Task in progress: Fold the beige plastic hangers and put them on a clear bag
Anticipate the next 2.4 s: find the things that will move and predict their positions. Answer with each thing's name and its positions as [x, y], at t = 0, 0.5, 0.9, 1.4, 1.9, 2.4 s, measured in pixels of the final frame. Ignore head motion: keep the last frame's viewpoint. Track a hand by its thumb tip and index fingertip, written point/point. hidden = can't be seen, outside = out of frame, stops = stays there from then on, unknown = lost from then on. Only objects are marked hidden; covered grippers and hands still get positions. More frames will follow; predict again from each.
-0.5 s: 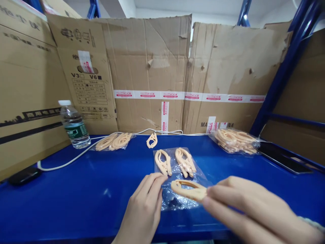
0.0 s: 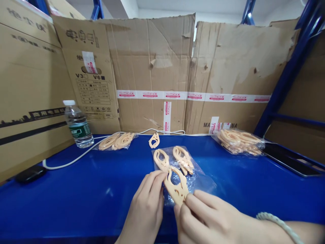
folded beige plastic hanger: [177, 186] [164, 163] stops
folded beige plastic hanger: [154, 140] [154, 140] [154, 140] [155, 143] [170, 139] [185, 177]
left hand: [159, 187]/[170, 176] [158, 189]/[170, 175] [156, 194]/[170, 191] [158, 194]/[170, 191] [161, 194]/[173, 183] [161, 192]/[172, 170]
right hand: [180, 220]/[184, 224] [171, 187]/[168, 183] [168, 137]/[160, 138] [160, 142]/[156, 141] [185, 137]/[178, 136] [204, 196]/[193, 196]

